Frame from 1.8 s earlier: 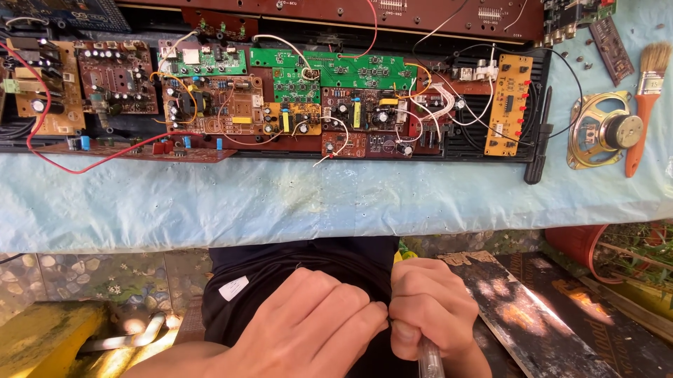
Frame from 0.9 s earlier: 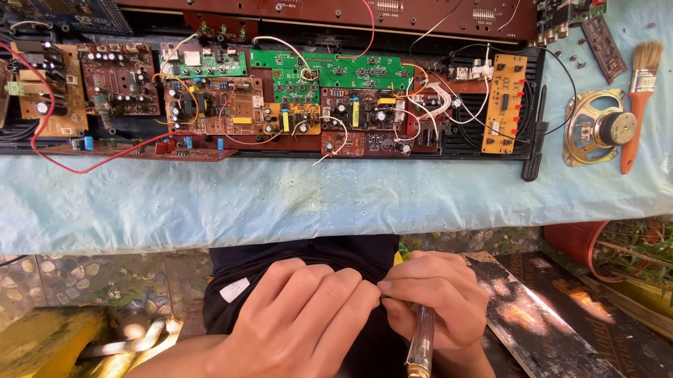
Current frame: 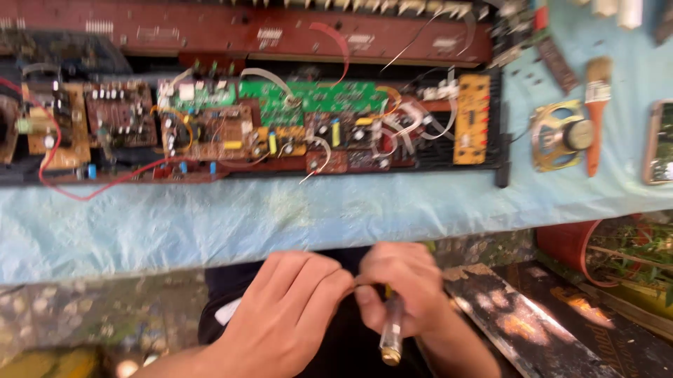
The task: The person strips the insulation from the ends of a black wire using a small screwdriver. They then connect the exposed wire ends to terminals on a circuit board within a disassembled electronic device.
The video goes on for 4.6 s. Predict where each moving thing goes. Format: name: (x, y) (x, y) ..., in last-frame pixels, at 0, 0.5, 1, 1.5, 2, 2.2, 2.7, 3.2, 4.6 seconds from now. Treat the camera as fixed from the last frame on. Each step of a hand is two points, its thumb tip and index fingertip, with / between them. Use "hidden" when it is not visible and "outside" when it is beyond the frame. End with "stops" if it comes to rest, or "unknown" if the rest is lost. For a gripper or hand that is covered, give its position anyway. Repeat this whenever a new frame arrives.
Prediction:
clear-handled screwdriver with brass cap: (393, 315) outside outside outside outside outside outside (433, 351) (462, 168)
short black wire: (354, 283) (345, 323) outside outside outside outside outside (358, 317) (384, 153)
left hand: (342, 303)/(352, 272) (323, 308)/(328, 310) outside outside outside outside outside (335, 338)/(339, 330) (361, 185)/(372, 158)
right hand: (358, 286)/(362, 284) (358, 340)/(369, 347) outside outside outside outside outside (378, 313)/(383, 303) (521, 185)/(446, 180)

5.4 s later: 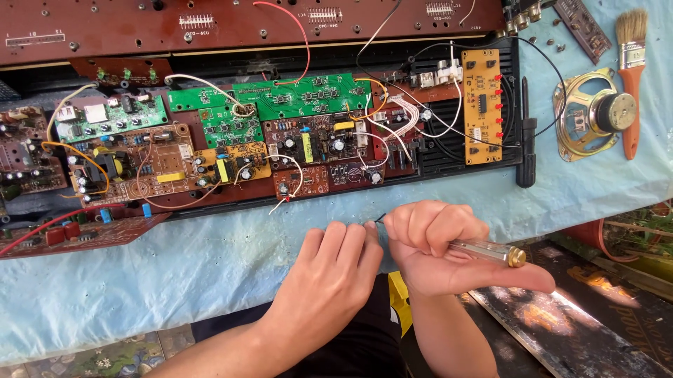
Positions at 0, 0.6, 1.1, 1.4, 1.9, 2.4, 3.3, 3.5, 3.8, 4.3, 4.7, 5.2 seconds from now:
clear-handled screwdriver with brass cap: (465, 247) (466, 241) (455, 257) (439, 274) (446, 262) (469, 240) (431, 253) (423, 246) (432, 226) (487, 233) (474, 252) (461, 246)
short black wire: (379, 218) (378, 218) hidden hidden hidden (383, 235) (376, 240) (375, 242) (372, 243) (387, 242) (381, 243) (378, 243)
left hand: (363, 250)/(366, 226) (363, 249)/(366, 226) (366, 259)/(369, 240) (363, 271)/(368, 252) (363, 275)/(368, 251) (364, 273)/(372, 231) (362, 272)/(367, 248) (361, 269)/(367, 247) (362, 270)/(364, 265) (361, 277)/(374, 240) (358, 279)/(371, 236) (360, 278)/(368, 236)
right hand: (544, 293)/(444, 254) (545, 285)/(446, 247) (517, 310)/(428, 260) (496, 337)/(415, 270) (521, 316)/(426, 264) (552, 273)/(448, 246) (498, 300)/(420, 259) (488, 281)/(415, 256) (509, 246)/(423, 244) (577, 266)/(471, 244) (561, 287)/(458, 259) (542, 284)/(445, 254)

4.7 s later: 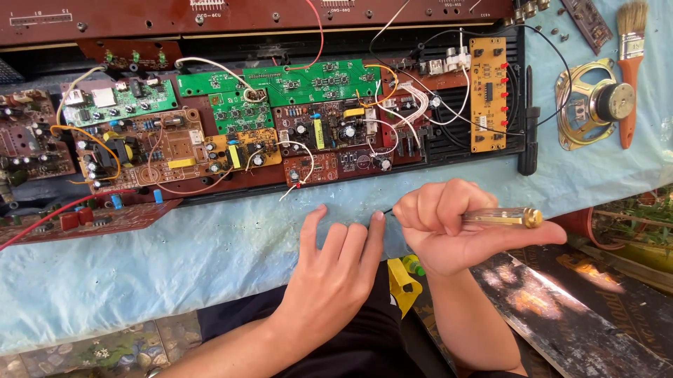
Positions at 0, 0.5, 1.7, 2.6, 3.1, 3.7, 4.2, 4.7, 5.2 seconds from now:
clear-handled screwdriver with brass cap: (475, 216) (462, 212) (444, 235) (485, 268) (437, 351) outside outside outside outside
short black wire: (386, 212) (382, 213) hidden (368, 281) (349, 323) outside outside outside (201, 371)
left hand: (362, 249)/(375, 208) (364, 249)/(372, 207) (376, 254)/(380, 232) (332, 316)/(351, 293) (329, 334)/(332, 321) outside outside outside outside
right hand: (556, 242)/(460, 224) (538, 242)/(447, 221) (509, 279)/(427, 238) (554, 349)/(445, 244) (359, 321)/(366, 311) outside/(352, 377) outside outside outside

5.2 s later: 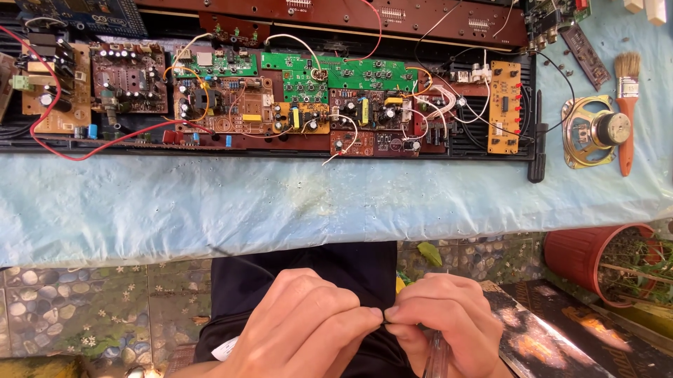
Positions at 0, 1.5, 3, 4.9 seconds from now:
clear-handled screwdriver with brass cap: (437, 353) (434, 350) (436, 350) (637, 289)
short black wire: (263, 271) (284, 263) (289, 266) hidden
left hand: (370, 323)/(372, 314) (383, 322)/(375, 333) (381, 316)/(373, 329) unknown
right hand: (386, 313)/(395, 312) (380, 327)/(394, 333) (389, 316)/(401, 327) (593, 234)/(594, 235)

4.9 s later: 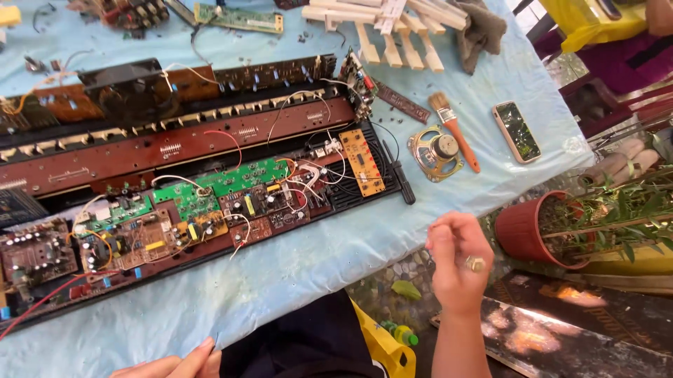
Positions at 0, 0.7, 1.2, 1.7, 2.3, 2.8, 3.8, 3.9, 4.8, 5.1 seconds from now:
clear-handled screwdriver with brass cap: (466, 259) (465, 194) (382, 291) (403, 294) (392, 290) (340, 245) (303, 253) stops
short black wire: hidden hidden (287, 284) (306, 299) (279, 294) (196, 326) outside (220, 367) outside (261, 282)
right hand: (437, 232)/(436, 232) (454, 167)/(447, 119) (383, 303)/(328, 241) (366, 273)/(350, 269) (357, 269)/(347, 264) (337, 252)/(336, 240) (299, 340)/(302, 335) (303, 318)/(301, 319) outside (277, 312)/(277, 305)

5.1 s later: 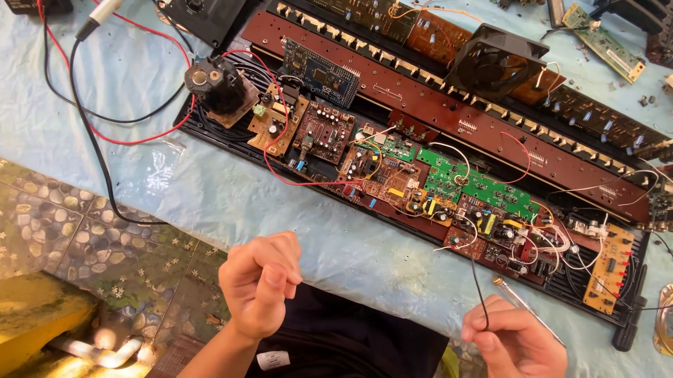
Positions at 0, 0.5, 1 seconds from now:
short black wire: (481, 296) (535, 294) (507, 173)
left hand: (287, 268)/(294, 282) (324, 259)/(322, 273) (369, 224)/(375, 199)
right hand: (476, 332)/(481, 327) (512, 300)/(512, 291) (433, 207)/(441, 198)

